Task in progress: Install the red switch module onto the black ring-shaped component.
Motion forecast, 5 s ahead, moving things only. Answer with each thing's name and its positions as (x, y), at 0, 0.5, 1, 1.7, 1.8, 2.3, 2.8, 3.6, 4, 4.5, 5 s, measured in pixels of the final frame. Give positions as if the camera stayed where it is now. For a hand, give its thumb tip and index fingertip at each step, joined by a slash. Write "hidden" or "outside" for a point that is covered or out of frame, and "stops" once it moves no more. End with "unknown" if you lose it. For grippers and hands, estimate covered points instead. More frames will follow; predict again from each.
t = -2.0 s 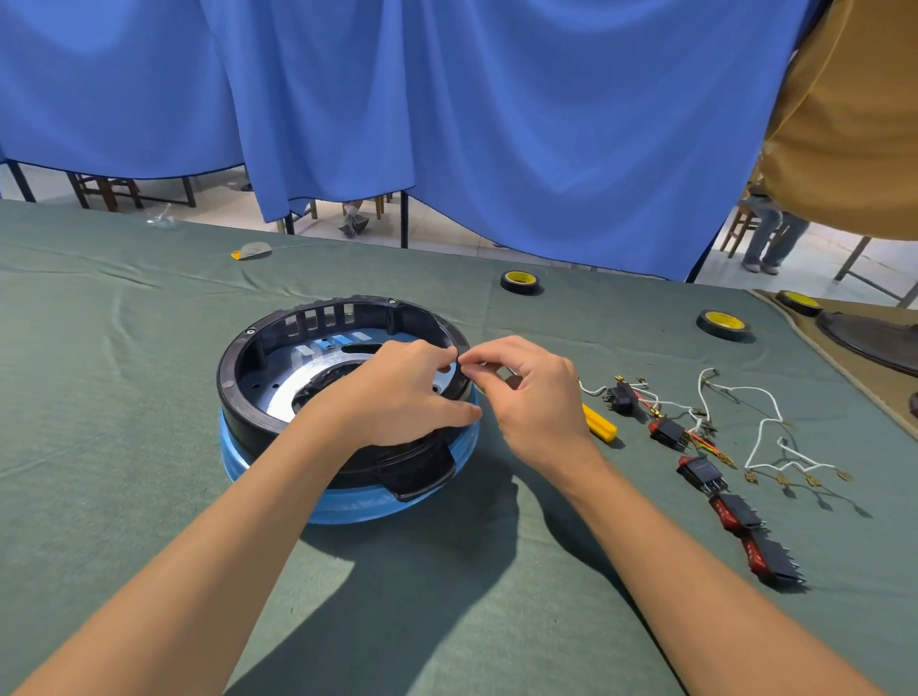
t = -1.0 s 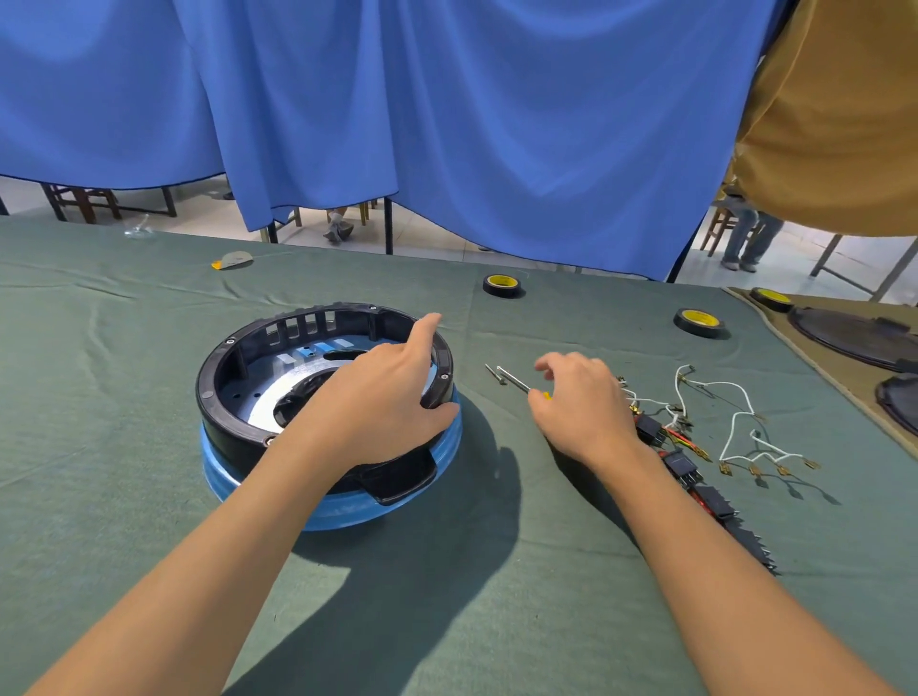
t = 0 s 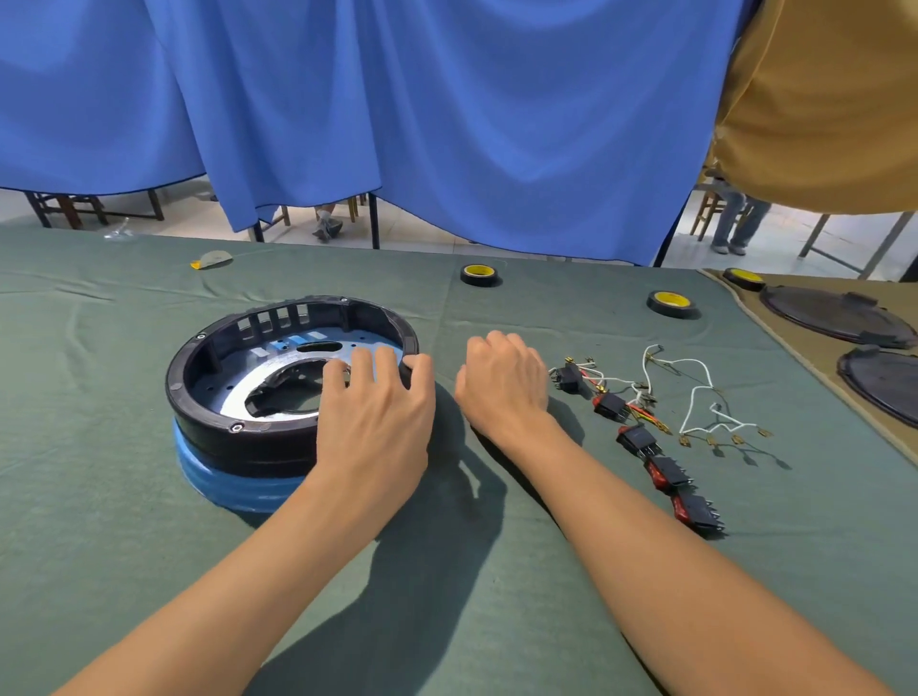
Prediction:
blue round base with black ring: (297, 402) (296, 402) (295, 398) (365, 331) (392, 334) (414, 364) (397, 386) (412, 447) (434, 458) (442, 462) (446, 465)
long silver screw: (474, 360) (483, 359) (492, 358) (501, 369) (510, 363) (554, 333) (534, 336) (498, 342) (440, 353) (355, 346) (351, 363)
left hand: (403, 434)/(393, 376) (391, 448)/(380, 381) (381, 465)/(375, 383) (478, 299)/(417, 225) (495, 274)/(432, 204) (466, 202)/(437, 210) (291, 212)/(331, 308) (308, 360)/(331, 407) (324, 360)/(352, 409) (328, 353)/(354, 406) (328, 352)/(351, 408)
right hand: (470, 363)/(474, 366) (483, 371)/(484, 379) (500, 388)/(484, 382) (526, 385)/(511, 374) (545, 371)/(529, 350) (537, 341)/(529, 325) (545, 336)/(531, 312) (499, 317)/(476, 317) (441, 327)/(434, 331) (355, 325)/(353, 327) (349, 341)/(346, 341)

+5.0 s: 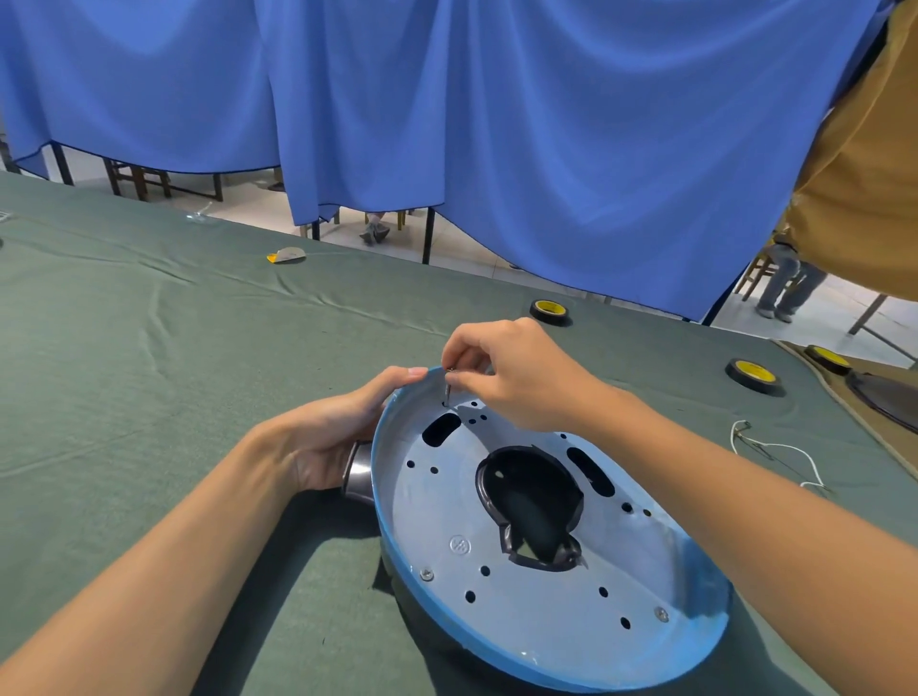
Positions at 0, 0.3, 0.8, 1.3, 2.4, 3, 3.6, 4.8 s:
left hand: (433, 383)/(440, 443) (432, 383)/(440, 442) (427, 373)/(443, 439) (425, 373)/(442, 443) (429, 383)/(442, 438) (429, 403)/(442, 438) (430, 403)/(441, 438) (429, 427)/(439, 447)
right hand: (448, 372)/(444, 371) (454, 396)/(448, 392) (451, 394)/(438, 394) (435, 390)/(445, 399) (431, 392)/(449, 402) (437, 387)/(440, 394) (452, 397)/(433, 398) (446, 397)/(441, 398)

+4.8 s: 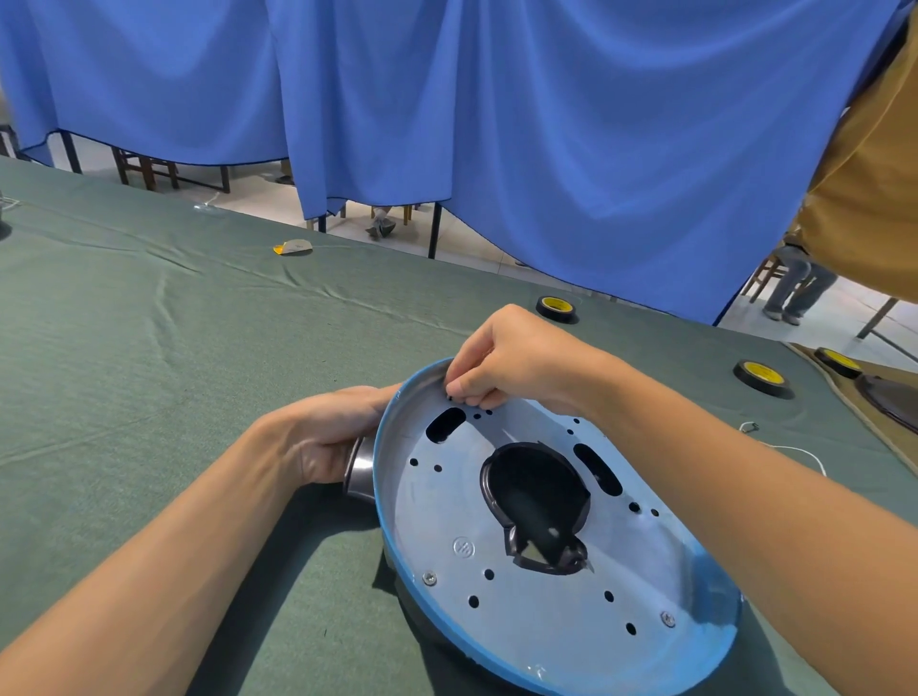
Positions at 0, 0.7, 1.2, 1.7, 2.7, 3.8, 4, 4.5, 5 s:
blue round base with black ring: (549, 528) (548, 525) (546, 525) (542, 517) (553, 520) (529, 522) (521, 525) (507, 521) (519, 525)
long silver screw: hidden (450, 399) (451, 405) hidden hidden (437, 420) stops
left hand: (435, 421)/(444, 441) (432, 425)/(443, 444) (433, 432)/(442, 450) (432, 425)/(444, 444) (422, 433)/(430, 445) (438, 371)/(441, 435) (438, 386)/(430, 443) (420, 386)/(410, 442) (434, 389)/(424, 445)
right hand: (452, 392)/(447, 392) (453, 384)/(445, 392) (452, 395)/(448, 396) (453, 393)/(451, 390) (448, 381)/(446, 376) (643, 389)/(640, 393) (634, 452)/(638, 455) (631, 473)/(634, 482) (660, 386)/(669, 391)

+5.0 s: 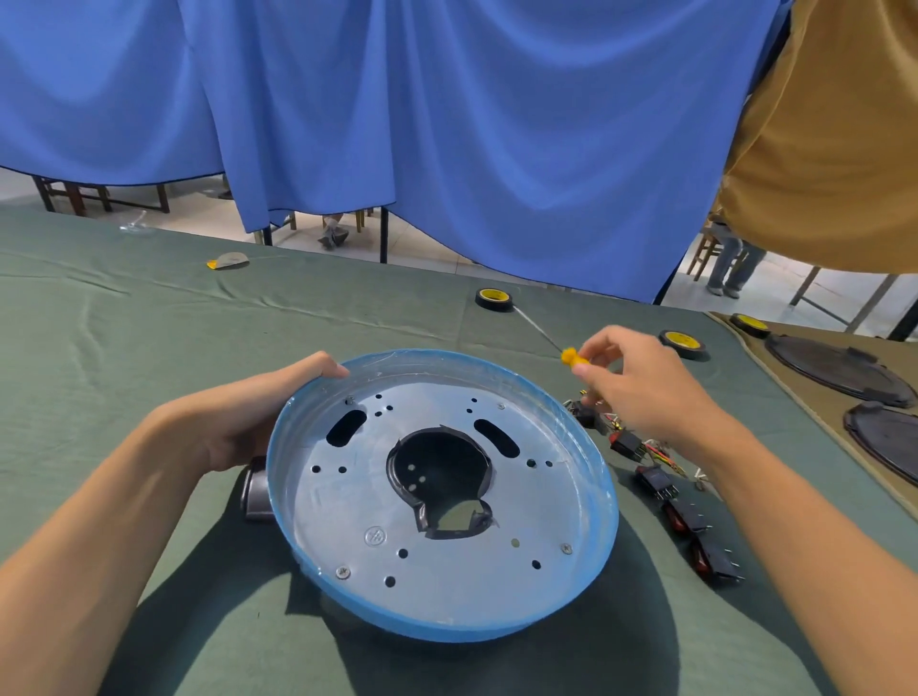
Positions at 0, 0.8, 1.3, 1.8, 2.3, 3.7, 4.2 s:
blue round base with black ring: (439, 494) (453, 510) stops
long silver screw: (349, 400) (349, 400) (349, 400) (349, 400) (332, 424) hidden hidden
yellow-handled screwdriver: (571, 357) (436, 300) (404, 300) (378, 321) (366, 329) (343, 332) (333, 339)
left hand: (353, 379)/(353, 434) (360, 417)/(360, 446) (360, 440)/(335, 454) (348, 406)/(355, 390) (344, 423)/(350, 426) (351, 423)/(347, 427) (353, 423)/(348, 430)
right hand: (568, 358)/(576, 362) (429, 296)/(440, 275) (396, 291)/(415, 260) (368, 297)/(366, 264) (350, 303)/(347, 268) (311, 312)/(344, 303) (305, 310)/(315, 309)

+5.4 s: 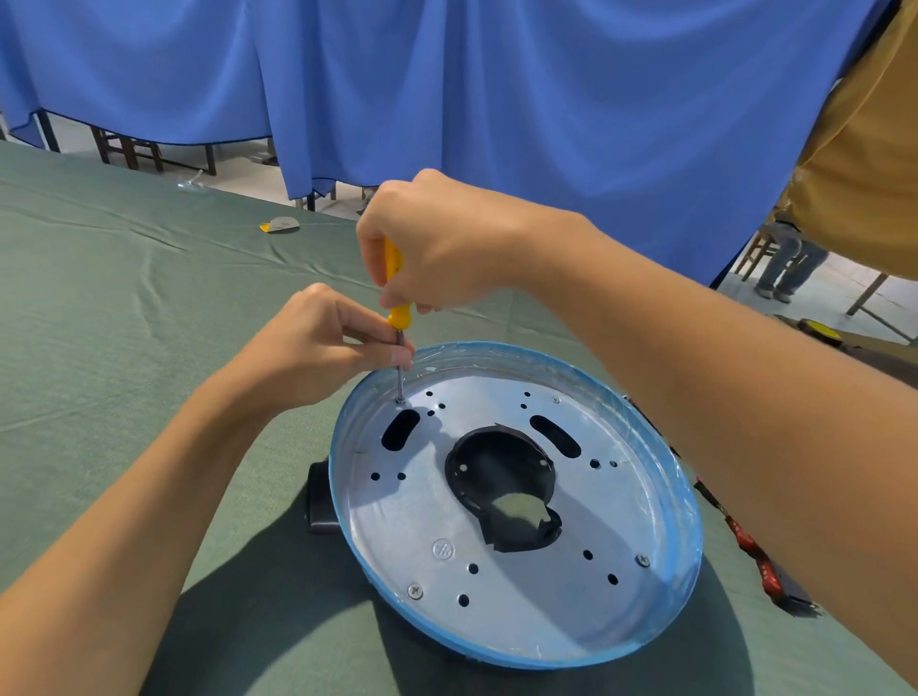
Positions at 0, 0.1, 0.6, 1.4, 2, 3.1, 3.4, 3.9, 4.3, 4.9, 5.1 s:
yellow-handled screwdriver: (399, 311) (401, 311) (403, 318) (413, 319) (406, 316) (404, 318) (403, 322) (404, 318) (402, 315) (406, 318) (411, 326)
left hand: (408, 356)/(416, 355) (415, 364)/(419, 359) (414, 367)/(430, 366) (425, 366)/(427, 369) (419, 367)/(423, 370) (418, 370)/(417, 386) (420, 370)/(433, 374) (415, 362)/(432, 370) (411, 360)/(426, 376) (411, 365)/(428, 370) (424, 373)/(430, 375)
right hand: (397, 289)/(391, 281) (377, 292)/(398, 271) (378, 291)/(399, 282) (390, 282)/(424, 276) (374, 294)/(402, 277) (358, 280)/(404, 259) (376, 305)/(388, 286) (376, 306)/(396, 287) (382, 304)/(390, 291) (375, 308)/(402, 289) (384, 285)/(418, 270)

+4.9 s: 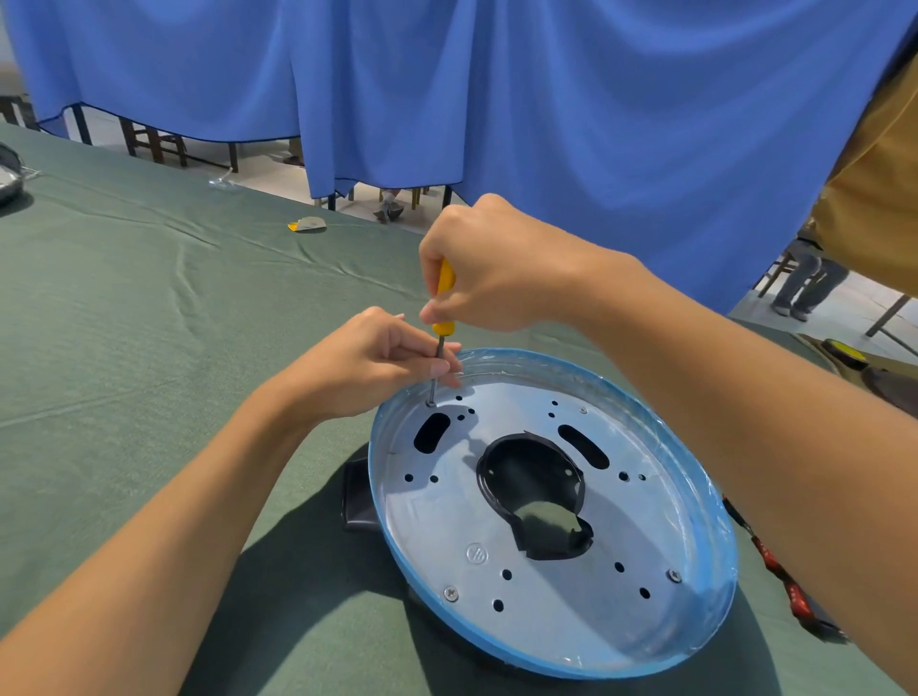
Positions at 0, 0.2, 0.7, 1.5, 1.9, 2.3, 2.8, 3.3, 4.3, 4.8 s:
right hand: (415, 312)/(444, 295) (423, 289)/(461, 277) (400, 284)/(460, 272) (401, 286)/(453, 276) (424, 315)/(446, 312) (422, 297)/(446, 296) (437, 307)/(466, 329) (428, 315)/(461, 318) (432, 331)/(457, 327) (437, 297)/(473, 317)

